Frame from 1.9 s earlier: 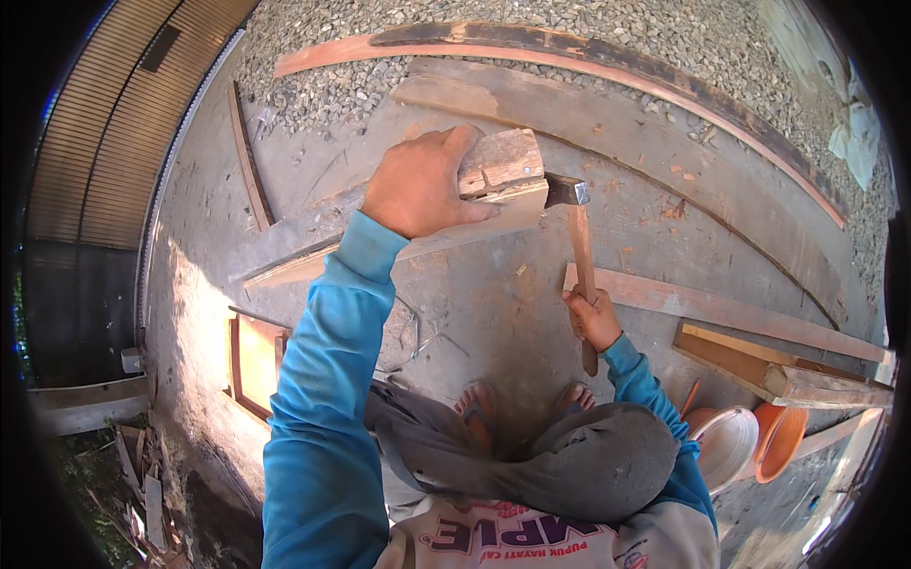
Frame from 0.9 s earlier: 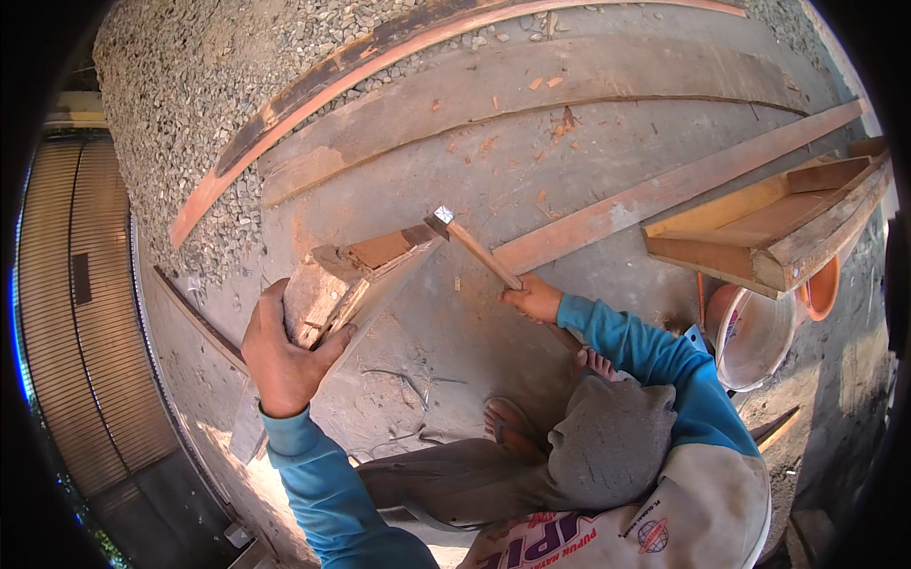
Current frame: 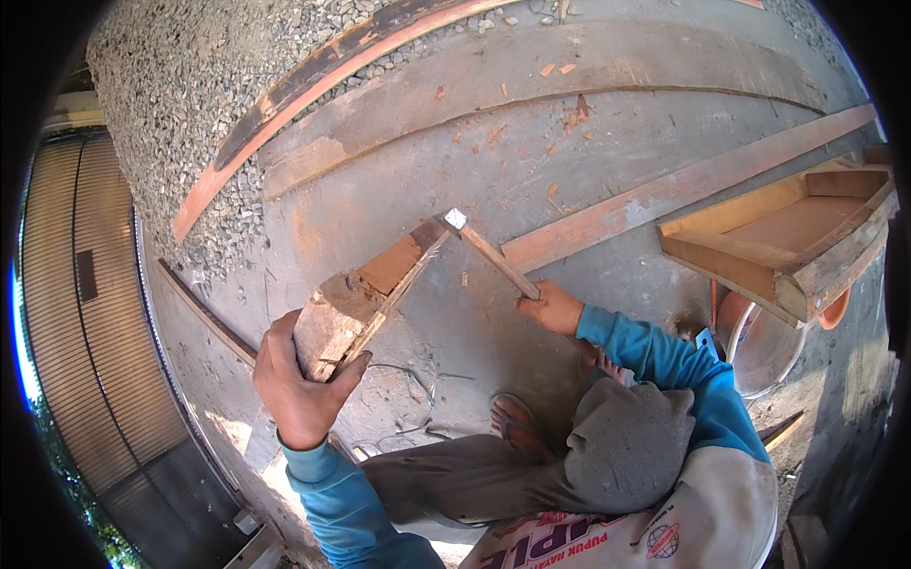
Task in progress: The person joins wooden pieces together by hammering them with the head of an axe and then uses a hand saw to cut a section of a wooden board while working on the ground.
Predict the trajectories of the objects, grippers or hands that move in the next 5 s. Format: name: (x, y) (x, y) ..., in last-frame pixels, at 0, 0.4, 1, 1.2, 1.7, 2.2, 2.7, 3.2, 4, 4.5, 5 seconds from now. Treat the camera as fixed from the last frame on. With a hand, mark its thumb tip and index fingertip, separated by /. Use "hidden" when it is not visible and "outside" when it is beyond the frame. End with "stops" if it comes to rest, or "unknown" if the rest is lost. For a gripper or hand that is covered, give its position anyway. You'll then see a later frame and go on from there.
small axe with wooden handle: (501, 265) (487, 272) (504, 269) (484, 270) (506, 264) (483, 258) (496, 261) (595, 329) (639, 323) (612, 277) (668, 359)
plywood panel with weathered timber frame: (363, 306) (373, 318) (368, 322) (376, 318) (377, 310) (373, 312) (363, 306) (369, 313) (381, 364) (429, 396) (545, 339)
left hand: (359, 354)/(301, 314) (371, 358)/(318, 319) (367, 361)/(313, 325) (375, 357)/(323, 319) (370, 357)/(320, 318) (373, 361)/(318, 321) (362, 365)/(307, 323) (363, 366)/(302, 324) (360, 433)/(336, 387) (390, 468)/(381, 410) (533, 424)/(537, 348)
right hand: (514, 302)/(522, 309) (499, 303)/(510, 311) (500, 307)/(515, 314) (492, 305)/(508, 309) (523, 303)/(526, 309) (498, 288)/(509, 292) (510, 299)/(513, 299) (608, 358)/(614, 353) (656, 352)/(664, 344) (623, 296)/(630, 285) (674, 399)/(682, 388)

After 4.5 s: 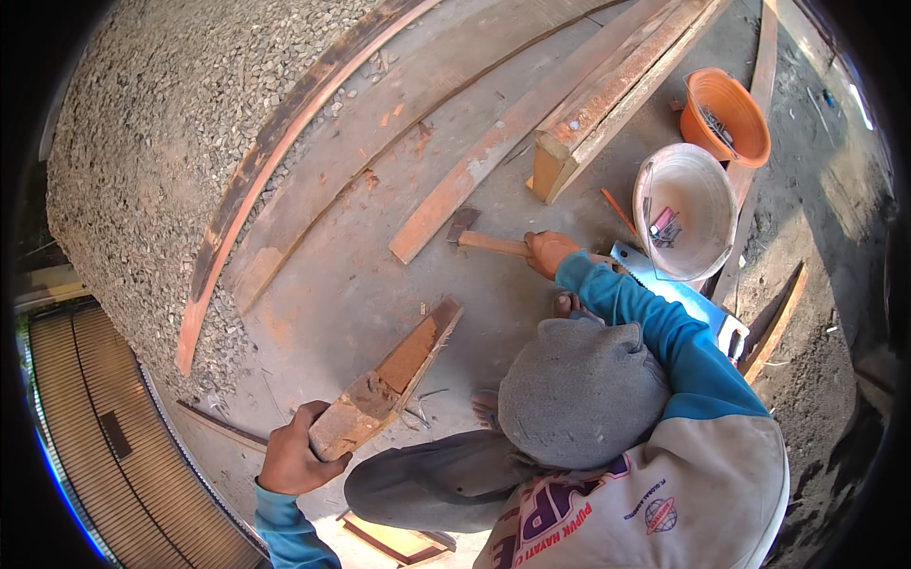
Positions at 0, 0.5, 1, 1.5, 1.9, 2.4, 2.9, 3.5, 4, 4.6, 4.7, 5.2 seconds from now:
small axe with wooden handle: (512, 248) (595, 287) (594, 293) (567, 294) (565, 291) (644, 256) (644, 235) (619, 238) (541, 306) stops
plywood panel with weathered timber frame: (377, 398) (415, 309) (462, 255) (465, 247) (476, 243) (472, 244) (504, 252) (520, 235) (520, 235) (520, 235) (520, 235) (509, 241)
tray-like wooden panel with yellowish frame: (612, 92) (612, 92) (612, 92) (612, 92) (612, 92) (612, 92) (612, 92) (606, 98) (586, 113) (593, 113) (587, 115) (612, 89)
left hand: (350, 456)/(324, 406) (404, 366)/(374, 305) (465, 279)/(425, 197) (461, 258)/(430, 188) (482, 260)/(447, 179) (471, 256)/(444, 186) (568, 216)/(530, 105) (561, 151)/(536, 104) (581, 143)/(549, 96) (569, 142)/(553, 84) (569, 147)/(551, 87) (566, 176)/(501, 78)
right hand: (530, 258)/(533, 246) (621, 320)/(628, 307) (615, 323)/(620, 311) (591, 316)/(592, 302) (590, 313)/(590, 298) (643, 294)/(646, 296) (644, 279)/(650, 278) (624, 277)/(631, 273) (564, 312)/(561, 304) (545, 277)/(544, 269) (593, 227)/(598, 205) (564, 164)/(548, 85)

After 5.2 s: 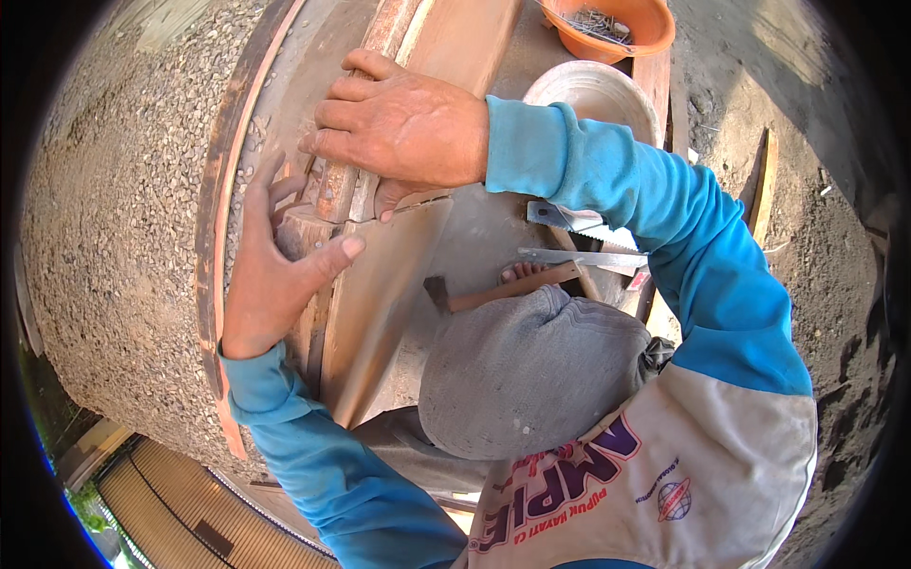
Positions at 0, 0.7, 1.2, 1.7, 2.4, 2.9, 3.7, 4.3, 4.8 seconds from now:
plywood panel with weathered timber frame: (367, 299) (362, 301) (354, 299) (363, 279) (353, 295) (359, 296) (356, 294) (353, 297) (360, 303)
tray-like wooden panel with yellowish frame: (420, 71) (400, 94) (379, 92) (410, 73) (423, 66) (432, 63) (416, 57) (414, 62) (416, 106)
left hand: (358, 239)/(282, 165) (350, 339)/(294, 318) (359, 336)/(297, 310) (352, 334)/(291, 306) (346, 337)/(294, 315) (346, 340)/(295, 315) (356, 340)/(294, 311) (353, 341)/(292, 308) (344, 337)/(288, 303)
right hand: (388, 195)/(316, 146) (394, 203)/(338, 150) (392, 211)/(329, 153) (405, 196)/(334, 139) (392, 212)/(328, 157) (389, 210)/(333, 159) (397, 202)/(327, 151) (392, 177)/(328, 152) (368, 187)/(320, 149)

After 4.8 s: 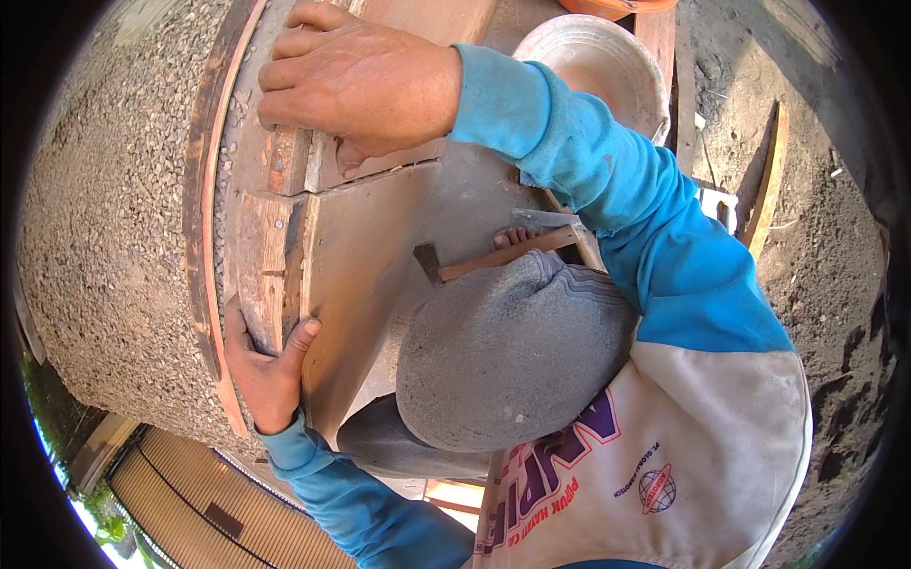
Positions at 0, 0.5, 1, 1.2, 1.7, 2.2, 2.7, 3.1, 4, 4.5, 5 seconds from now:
plywood panel with weathered timber frame: (339, 277) (343, 276) (343, 272) (338, 261) (327, 266) (317, 275) (301, 325) (304, 310) (331, 260) (334, 263) (322, 264)
tray-like wooden panel with yellowish frame: (384, 57) (403, 39) (396, 27) (399, 16) (395, 21) (381, 8) outside outside (385, 33) (390, 31) (381, 8)
left hand: (318, 317)/(260, 283) (309, 315)/(253, 279) (310, 271)/(263, 192) (310, 269)/(281, 185) (316, 273)/(291, 191) (323, 283)/(297, 192) (324, 311)/(304, 211) (316, 289)/(298, 199) (308, 264)/(285, 180) (308, 265)/(284, 175) (311, 270)/(280, 170)
right hand: (337, 151)/(280, 115) (336, 141)/(259, 115) (349, 138)/(277, 118) (356, 142)/(282, 120) (372, 142)/(289, 120) (382, 133)/(292, 113) (388, 118)/(296, 109) (389, 120)/(294, 109) (367, 135)/(281, 115) (367, 137)/(282, 116) (376, 137)/(290, 116)

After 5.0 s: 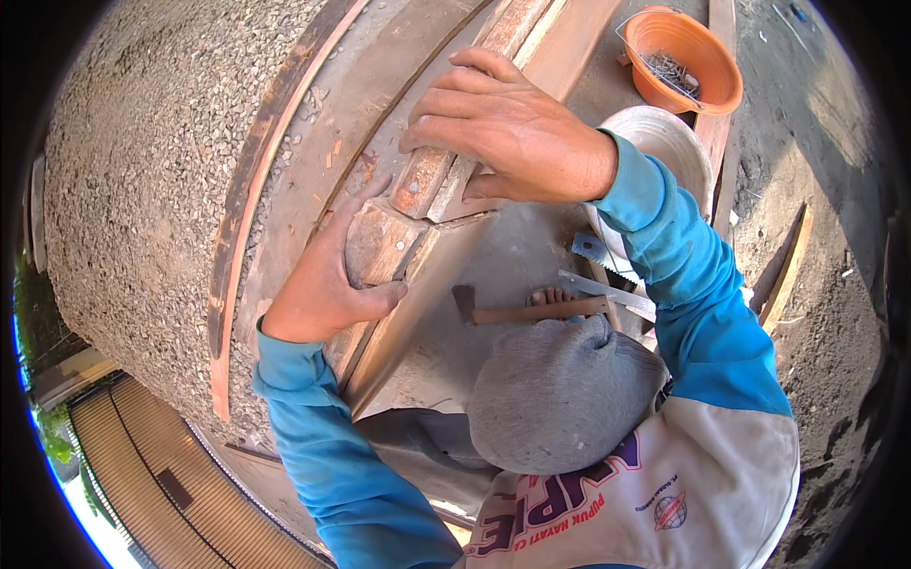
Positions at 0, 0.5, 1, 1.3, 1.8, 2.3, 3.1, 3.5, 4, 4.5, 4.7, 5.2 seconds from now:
plywood panel with weathered timber frame: (406, 284) (308, 346) (260, 399) (257, 407) (255, 405) (263, 379) (318, 303) (380, 290) (404, 285) (410, 277) stops
tray-like wooden panel with yellowish frame: (520, 71) (509, 70) (486, 107) (478, 116) (482, 110) (489, 97) (520, 57) (512, 64) (511, 72) (514, 78) (517, 79) (512, 84)
left hand: (395, 288)/(383, 185) (278, 371)/(253, 266) (212, 427)/(181, 332) (205, 444)/(171, 366) (207, 448)/(165, 376) (196, 409)/(176, 363) (291, 303)/(264, 232) (389, 299)/(359, 215) (411, 284)/(387, 201) (390, 280)/(381, 187) stops
right hand: (480, 184)/(416, 140) (494, 170)/(425, 135) (503, 166)/(433, 125) (509, 168)/(437, 123) (508, 174)/(438, 125) (508, 167)/(435, 127) (500, 179)/(434, 139) (488, 184)/(426, 140) (481, 177)/(424, 137) (472, 181)/(413, 143) (476, 191)/(404, 145) (477, 187)/(408, 142)

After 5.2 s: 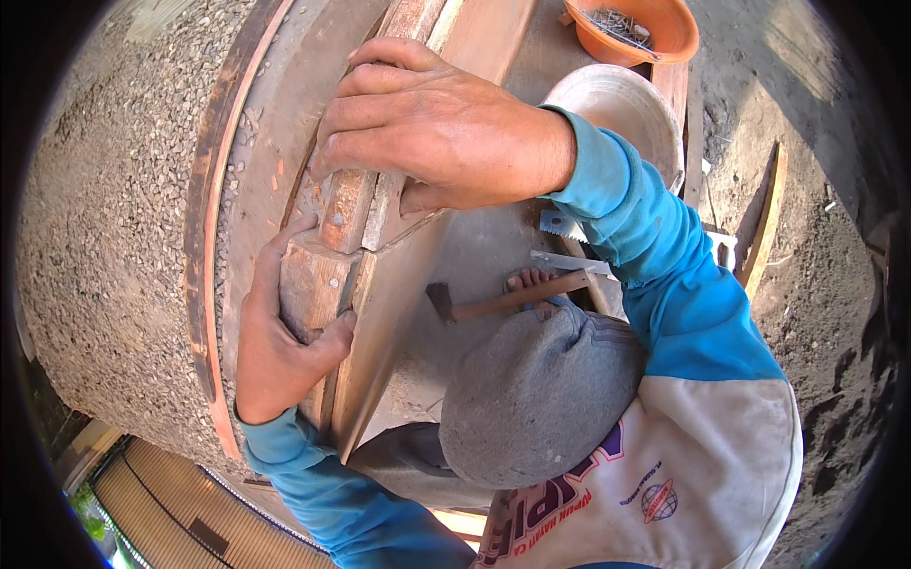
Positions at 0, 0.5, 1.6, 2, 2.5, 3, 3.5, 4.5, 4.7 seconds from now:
plywood panel with weathered timber frame: (366, 313) (371, 317) (387, 311) (391, 314) (394, 319) (389, 319) (362, 337) (281, 301) (286, 289)
tray-like wooden panel with yellowish frame: (434, 71) (440, 79) (439, 105) (452, 95) (448, 101) (448, 97) (437, 86) (390, 86) (390, 86)
left hand: (341, 320)/(308, 219) (336, 335)/(302, 233) (358, 302)/(302, 215) (361, 255)/(308, 210) (358, 256)/(309, 217) (365, 257)/(307, 197) (332, 310)/(266, 252) (188, 227)/(160, 235) (193, 228)/(164, 232)
right hand: (418, 195)/(326, 167) (416, 196)/(327, 170) (380, 190)/(301, 163) (377, 192)/(305, 164) (377, 189)/(302, 164) (388, 188)/(314, 164) (410, 186)/(331, 158) (458, 179)/(364, 146) (464, 177)/(365, 150)

